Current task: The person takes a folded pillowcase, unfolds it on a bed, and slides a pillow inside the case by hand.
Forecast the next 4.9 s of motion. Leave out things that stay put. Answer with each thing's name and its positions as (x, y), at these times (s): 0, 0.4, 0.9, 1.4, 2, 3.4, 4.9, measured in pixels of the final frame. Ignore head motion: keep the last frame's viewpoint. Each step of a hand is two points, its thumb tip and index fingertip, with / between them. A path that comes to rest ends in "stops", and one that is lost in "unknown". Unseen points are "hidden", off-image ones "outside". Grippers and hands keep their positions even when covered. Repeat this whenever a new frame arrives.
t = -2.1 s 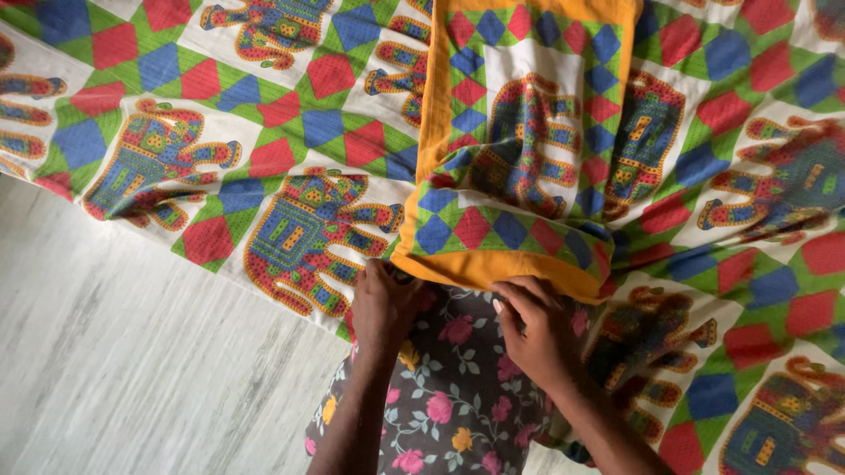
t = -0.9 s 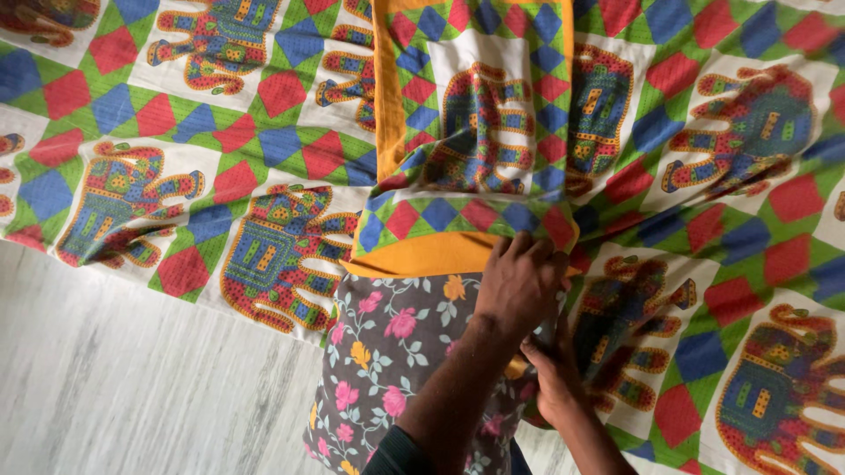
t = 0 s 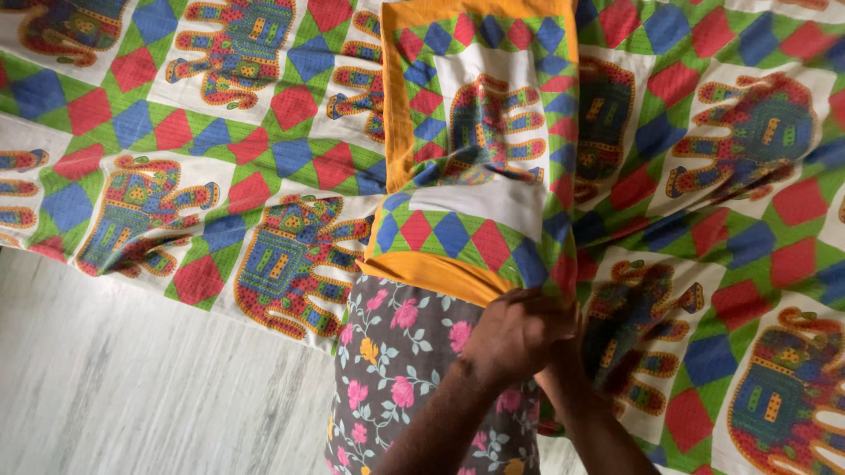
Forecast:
elephant-print pillowcase with orange border: (478, 161) (469, 159) (459, 156) (443, 159) (421, 155) (390, 140) (391, 131)
dark floral pillow: (422, 356) (419, 362) (431, 366) (423, 374) (406, 369) (381, 345) (378, 323)
left hand: (552, 341)/(563, 334) (521, 333)/(530, 309) (376, 275)/(342, 259) (384, 291)/(362, 273) (401, 303)/(392, 276) (320, 261)/(320, 235) (465, 248)/(473, 205)
right hand: (528, 310)/(537, 298) (550, 332)/(539, 314) (506, 281)/(503, 275) (372, 277)/(364, 260) (350, 262)/(350, 257) (391, 263)/(383, 248) (451, 267)/(459, 253)

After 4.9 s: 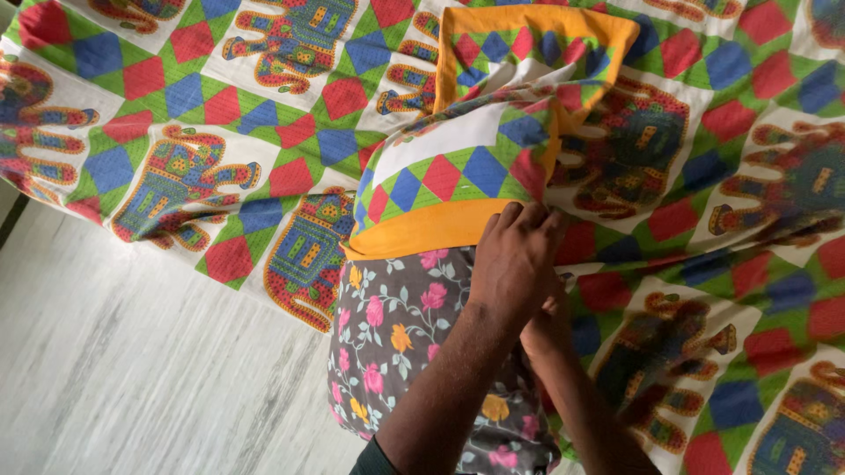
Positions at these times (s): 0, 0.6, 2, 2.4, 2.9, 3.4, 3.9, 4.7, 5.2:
elephant-print pillowcase with orange border: (482, 139) (486, 150) (487, 141) (490, 126) (491, 136) (494, 132) (504, 131) (515, 129) (514, 132)
dark floral pillow: (422, 330) (438, 321) (472, 339) (491, 335) (479, 330) (471, 317) (499, 334) (490, 317) (491, 314)
left hand: (539, 269)/(556, 227) (564, 298)/(569, 281) (450, 287)/(443, 253) (482, 272)/(475, 247) (469, 243)/(461, 235) (410, 237)/(405, 216) (463, 228)/(462, 210) (458, 228)/(461, 215) (456, 225)/(458, 206)
right hand: (508, 284)/(514, 270) (540, 268)/(553, 258) (411, 229)/(413, 224) (423, 223)/(428, 218) (443, 262)/(455, 261) (463, 249)/(468, 245) (422, 291)/(413, 259) (511, 267)/(499, 241) (525, 265)/(520, 232)

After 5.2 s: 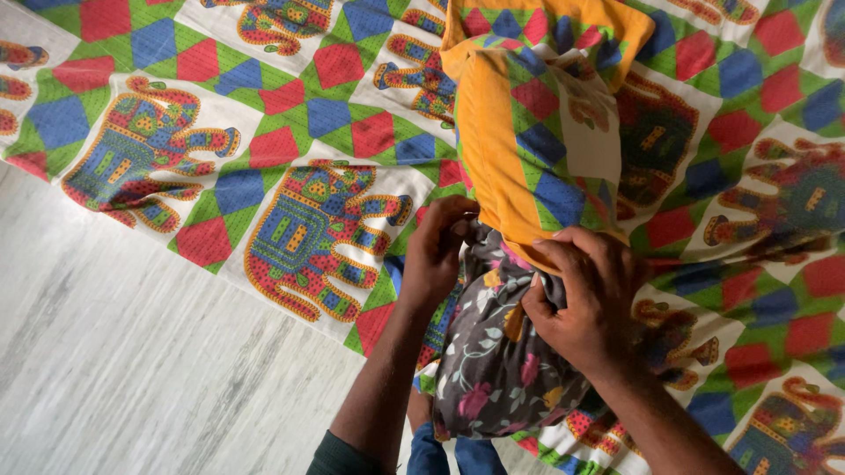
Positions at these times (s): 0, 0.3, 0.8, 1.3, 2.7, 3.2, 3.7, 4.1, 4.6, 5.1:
elephant-print pillowcase with orange border: (541, 132) (540, 134) (532, 135) (508, 149) (512, 171) (531, 173) (532, 180) (523, 178) (522, 177) (513, 180)
dark floral pillow: (502, 330) (504, 331) (499, 339) (472, 351) (445, 351) (437, 351) (427, 353) (439, 354) (481, 369) (467, 382)
left hand: (465, 226)/(469, 206) (479, 216)/(476, 200) (448, 264)/(452, 257) (427, 301)/(424, 288) (587, 296)/(592, 274) (601, 358)/(603, 339) (574, 378)/(597, 349) (547, 387)/(559, 363) (422, 321)/(369, 286) (440, 345)/(407, 293)
right hand: (541, 278)/(542, 244) (535, 278)/(534, 245) (535, 276)/(538, 246) (468, 285)/(481, 245) (565, 336)/(555, 319) (534, 355)/(539, 315) (543, 332)/(544, 302) (563, 322)/(562, 302) (597, 345)/(606, 341) (415, 298)/(413, 285)

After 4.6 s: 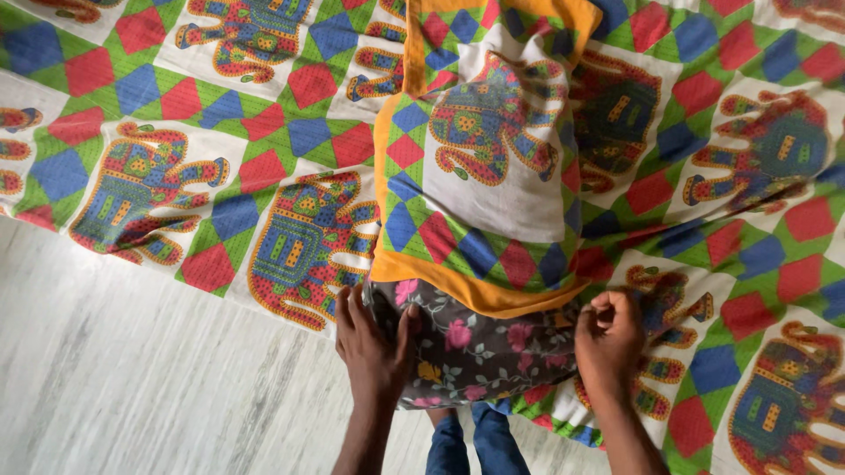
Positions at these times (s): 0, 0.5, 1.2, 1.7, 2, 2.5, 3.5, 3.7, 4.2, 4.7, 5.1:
elephant-print pillowcase with orange border: (482, 158) (473, 162) (462, 156) (459, 135) (459, 134) (452, 138) (454, 141) (450, 134) (448, 139) (454, 155) (456, 155)
dark floral pillow: (473, 346) (464, 361) (468, 346) (488, 316) (496, 308) (438, 309) (411, 312) (402, 310) (398, 305) (383, 315) (399, 317)
left hand: (411, 309)/(355, 284) (433, 330)/(396, 287) (423, 317)/(413, 285) (415, 256)/(419, 246) (407, 230)/(411, 215) (362, 254)/(355, 240) (533, 278)/(537, 259) (531, 269)/(538, 243) (550, 288)/(556, 258) (502, 350)/(516, 320) (479, 339)/(499, 319)
right hand: (584, 307)/(592, 302) (397, 287)/(392, 275) (379, 278)/(373, 269) (379, 259)/(382, 260) (390, 267)/(395, 268) (501, 239)/(492, 217) (503, 319)/(507, 296) (491, 313)/(494, 297) (520, 274)/(497, 264) (519, 281)/(493, 269) (534, 298)/(524, 281)

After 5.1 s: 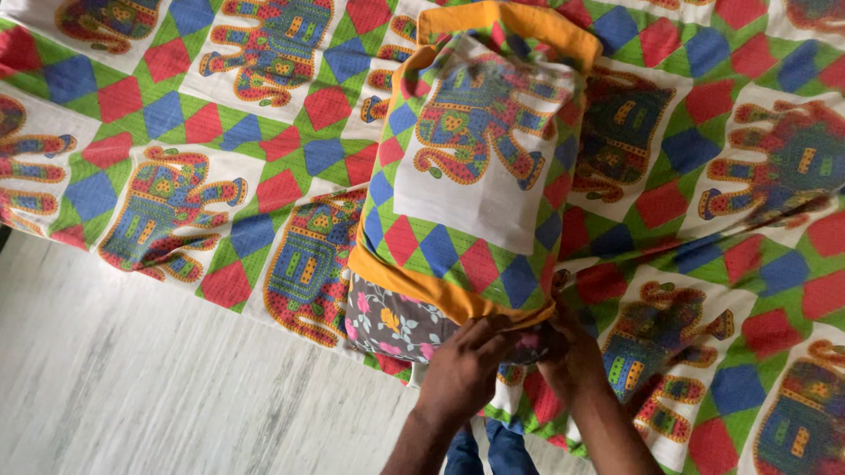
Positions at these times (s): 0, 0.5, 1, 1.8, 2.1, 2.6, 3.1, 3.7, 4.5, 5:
elephant-print pillowcase with orange border: (473, 169) (470, 173) (460, 169) (486, 157) (502, 158) (532, 135) (623, 161) (691, 188) (749, 201) (714, 235)
dark floral pillow: (416, 327) (426, 331) (473, 339) (478, 329) (548, 319) (498, 319) (545, 294) (651, 345) (682, 360) (647, 388)
left hand: (495, 352)/(515, 332) (370, 291)/(353, 274) (384, 296)/(371, 286) (449, 265)/(450, 261) (462, 233)/(454, 223) (503, 235)/(475, 235) (673, 336)/(636, 292) (696, 341)/(706, 331) (699, 311)/(715, 281) (641, 420)/(687, 397)
right hand: (551, 311)/(541, 293) (466, 284)/(468, 271) (364, 291)/(362, 266) (422, 234)/(408, 229) (442, 263)/(444, 264) (520, 269)/(522, 284) (698, 350)/(694, 335) (758, 395)/(747, 382) (670, 383)/(701, 352) (630, 392)/(665, 366)

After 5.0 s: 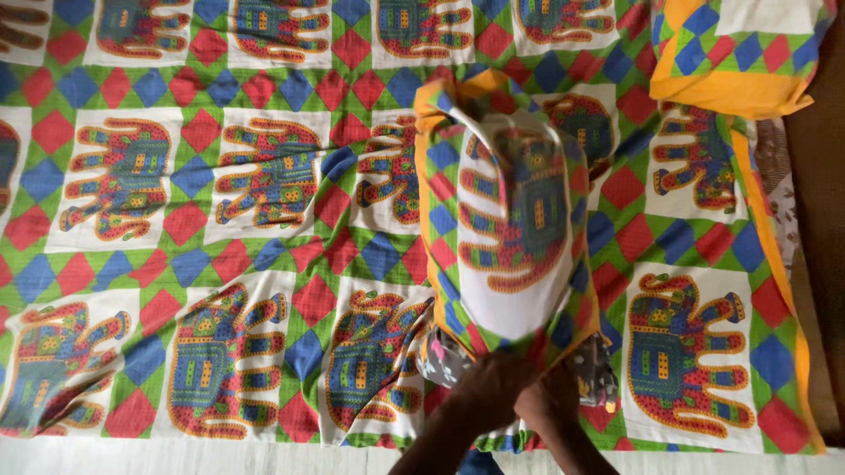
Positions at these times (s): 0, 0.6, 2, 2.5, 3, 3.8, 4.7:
elephant-print pillowcase with orange border: (508, 218) (506, 219) (496, 224) (487, 222) (492, 230) (509, 225) (524, 223)
dark floral pillow: (515, 367) (513, 373) (545, 371) (526, 380) (521, 381) (483, 371) (481, 369)
left hand: (512, 399)/(538, 363) (419, 352)/(428, 333) (425, 390)/(445, 364) (389, 374)/(403, 361) (408, 390)/(406, 372) (577, 360)/(583, 340) (608, 359)/(626, 344)
right hand: (503, 377)/(520, 342) (520, 370)/(519, 348) (485, 328)/(471, 318) (430, 390)/(430, 386) (504, 417)/(509, 405) (577, 372)/(587, 361) (579, 365)/(565, 346)

